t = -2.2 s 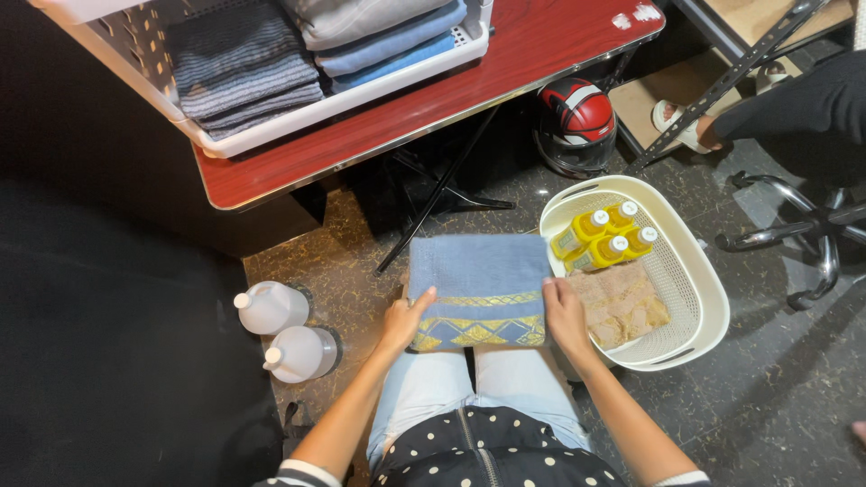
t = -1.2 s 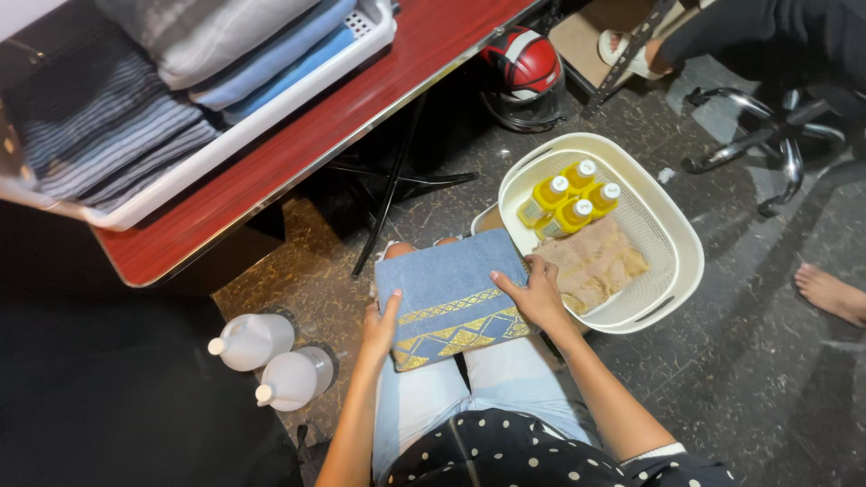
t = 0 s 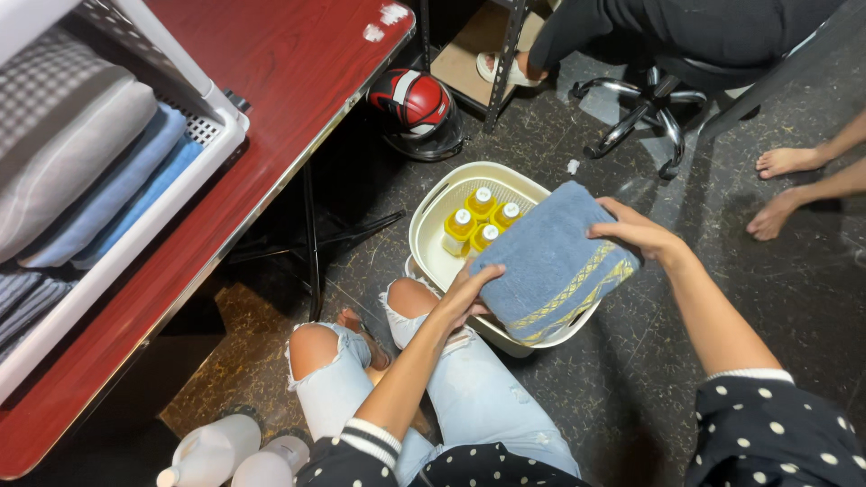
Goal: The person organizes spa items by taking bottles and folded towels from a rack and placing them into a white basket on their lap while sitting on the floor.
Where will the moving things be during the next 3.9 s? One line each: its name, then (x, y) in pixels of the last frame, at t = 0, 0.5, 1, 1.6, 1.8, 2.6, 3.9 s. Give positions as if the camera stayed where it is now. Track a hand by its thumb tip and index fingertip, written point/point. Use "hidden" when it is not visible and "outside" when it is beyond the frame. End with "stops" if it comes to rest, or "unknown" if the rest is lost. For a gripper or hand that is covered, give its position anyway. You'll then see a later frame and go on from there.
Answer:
blue towel with gold pattern: (555, 262) (536, 267) (525, 272) (523, 269) (523, 271) (523, 271) (531, 251)
left hand: (512, 271)/(493, 257) (499, 279)/(485, 275) (485, 281)/(468, 266) (519, 315)/(513, 274) (524, 325)/(514, 269) (530, 325)/(511, 266) (434, 307)/(429, 280)
right hand: (575, 238)/(578, 215) (538, 233)/(550, 210) (538, 240)/(538, 211) (516, 265)/(534, 217) (513, 259)/(533, 219) (521, 277)/(526, 225) (446, 245)/(454, 227)

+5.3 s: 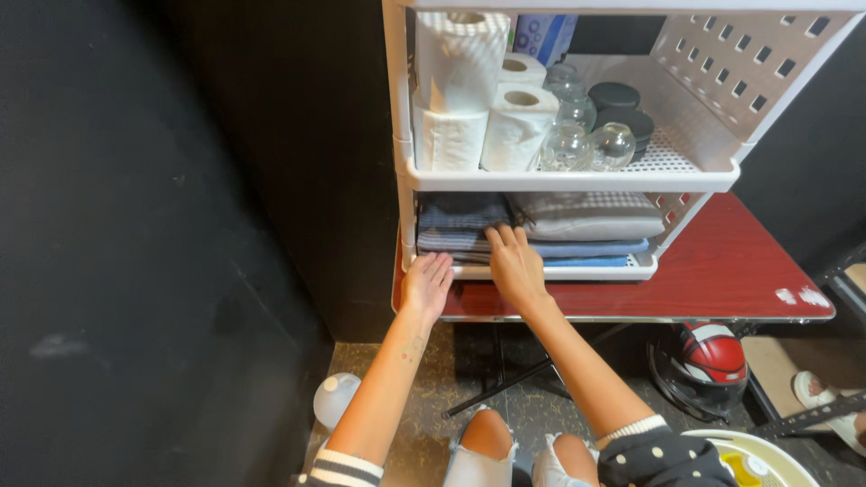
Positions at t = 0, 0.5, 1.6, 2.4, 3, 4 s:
striped blue-gray towel: (464, 223) (467, 253) outside outside outside outside
left hand: (431, 257)/(435, 253) (394, 242)/(432, 230) outside outside outside (603, 315)/(594, 276)
right hand: (499, 255)/(490, 232) (501, 285)/(494, 265) outside outside outside (724, 374)/(758, 334)

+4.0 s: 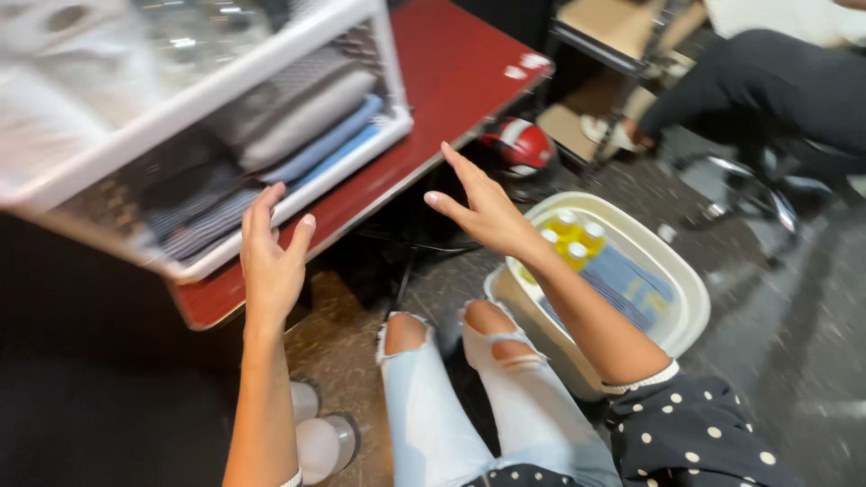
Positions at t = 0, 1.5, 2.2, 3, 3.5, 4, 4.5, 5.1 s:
striped blue-gray towel: (200, 203) (189, 200) (507, 280) (610, 310) (594, 305) (603, 312) stops
striped blue-gray towel: (214, 231) (214, 231) (214, 231) (214, 231) (214, 231) (214, 231) (214, 231) (222, 214)
left hand: (311, 219)/(283, 187) (180, 205)/(190, 209) (463, 267)/(464, 259) (582, 299)/(577, 267) (587, 335)/(622, 297) (567, 315)/(572, 293) (326, 244)/(315, 214) (199, 265)/(178, 256)
right hand: (428, 200)/(442, 144) (223, 199)/(229, 184) (529, 295)/(532, 279) (620, 337)/(668, 304) (602, 348)/(626, 303) (596, 318)/(623, 284) (406, 224)/(411, 181) (246, 220)/(258, 201)

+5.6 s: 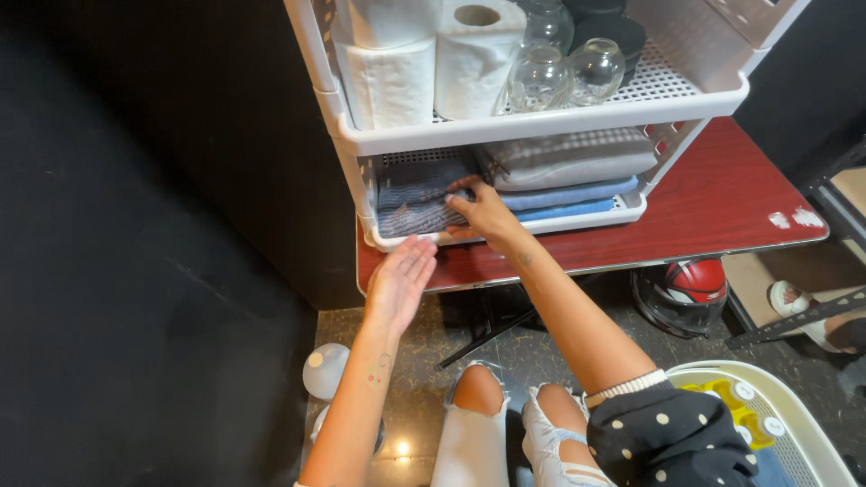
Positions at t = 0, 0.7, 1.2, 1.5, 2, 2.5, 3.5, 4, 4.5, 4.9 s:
striped blue-gray towel: (422, 200) (559, 363) outside outside outside outside outside stops
gray cloth with white tree print: (568, 158) (568, 158) (568, 158) (568, 158) (568, 158) (568, 158) (568, 158) (575, 167) (574, 170) (568, 179)
left hand: (407, 250)/(416, 238) (540, 332)/(546, 324) (763, 486)/(748, 447) outside/(749, 455) outside outside (541, 234)/(532, 214) (508, 181)/(523, 184) (510, 164)/(515, 168) (501, 148)/(522, 159)
right hand: (449, 199)/(453, 188) (634, 364)/(611, 352) outside outside outside outside (682, 261)/(687, 237) (649, 165)/(633, 177) (638, 141)/(635, 156) (624, 173)/(627, 179)

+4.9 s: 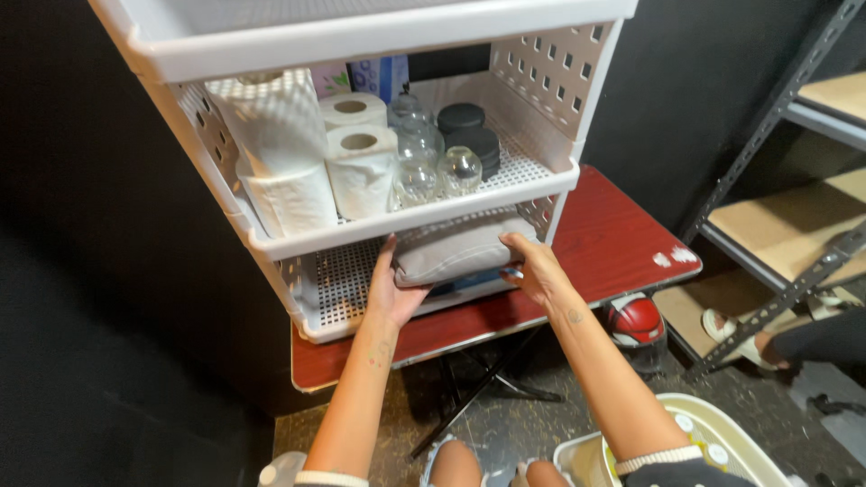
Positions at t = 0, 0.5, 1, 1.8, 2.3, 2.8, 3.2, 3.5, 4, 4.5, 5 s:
gray cloth with white tree print: (460, 249) (485, 301) (678, 475) (577, 480) outside outside stops
round black jar: (474, 143) (474, 143) (474, 143) (474, 143) (474, 143) (474, 143) (474, 143) (471, 138) (510, 122) (764, 404) outside
left hand: (391, 232)/(417, 237) (453, 325)/(451, 311) (651, 472)/(654, 457) (557, 471)/(539, 440) outside (462, 261)/(465, 229) (465, 122)/(449, 120) (467, 119)/(447, 118) (517, 146)/(486, 96) (746, 438)/(751, 359) outside
right hand: (501, 238)/(512, 241) (604, 340)/(566, 337) outside outside/(648, 486) outside (511, 228)/(514, 199) (475, 163)/(483, 124) (461, 161)/(476, 122) (512, 164)/(541, 103) (758, 442)/(780, 388) outside

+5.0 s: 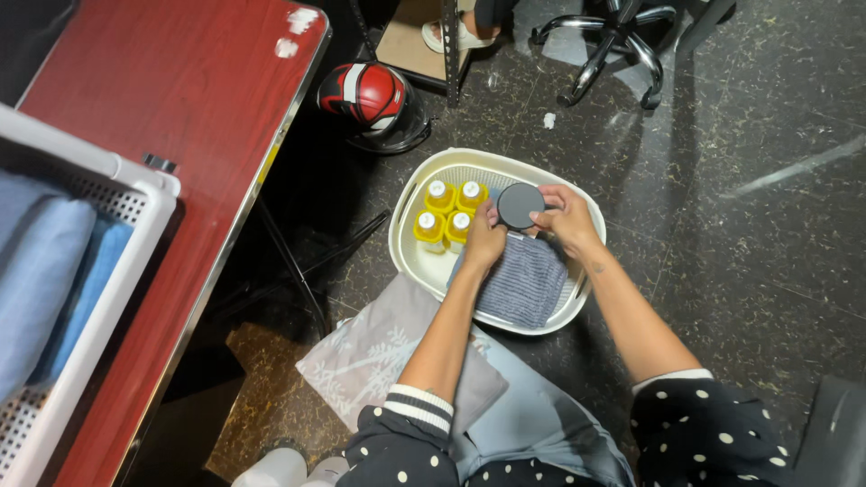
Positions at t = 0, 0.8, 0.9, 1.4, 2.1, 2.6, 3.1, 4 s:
round black jar: (521, 206) (515, 204) (515, 203) (487, 234) stops
round black jar: hidden hidden hidden outside outside outside outside (411, 167)
left hand: (505, 226)/(495, 199) (506, 222)/(496, 203) (502, 218)/(496, 198) (408, 225)/(406, 178) outside outside outside (394, 203)/(367, 148)
right hand: (528, 215)/(537, 187) (521, 211)/(532, 189) (522, 208)/(532, 188) (475, 164)/(473, 141) outside outside outside (428, 222)/(419, 133)

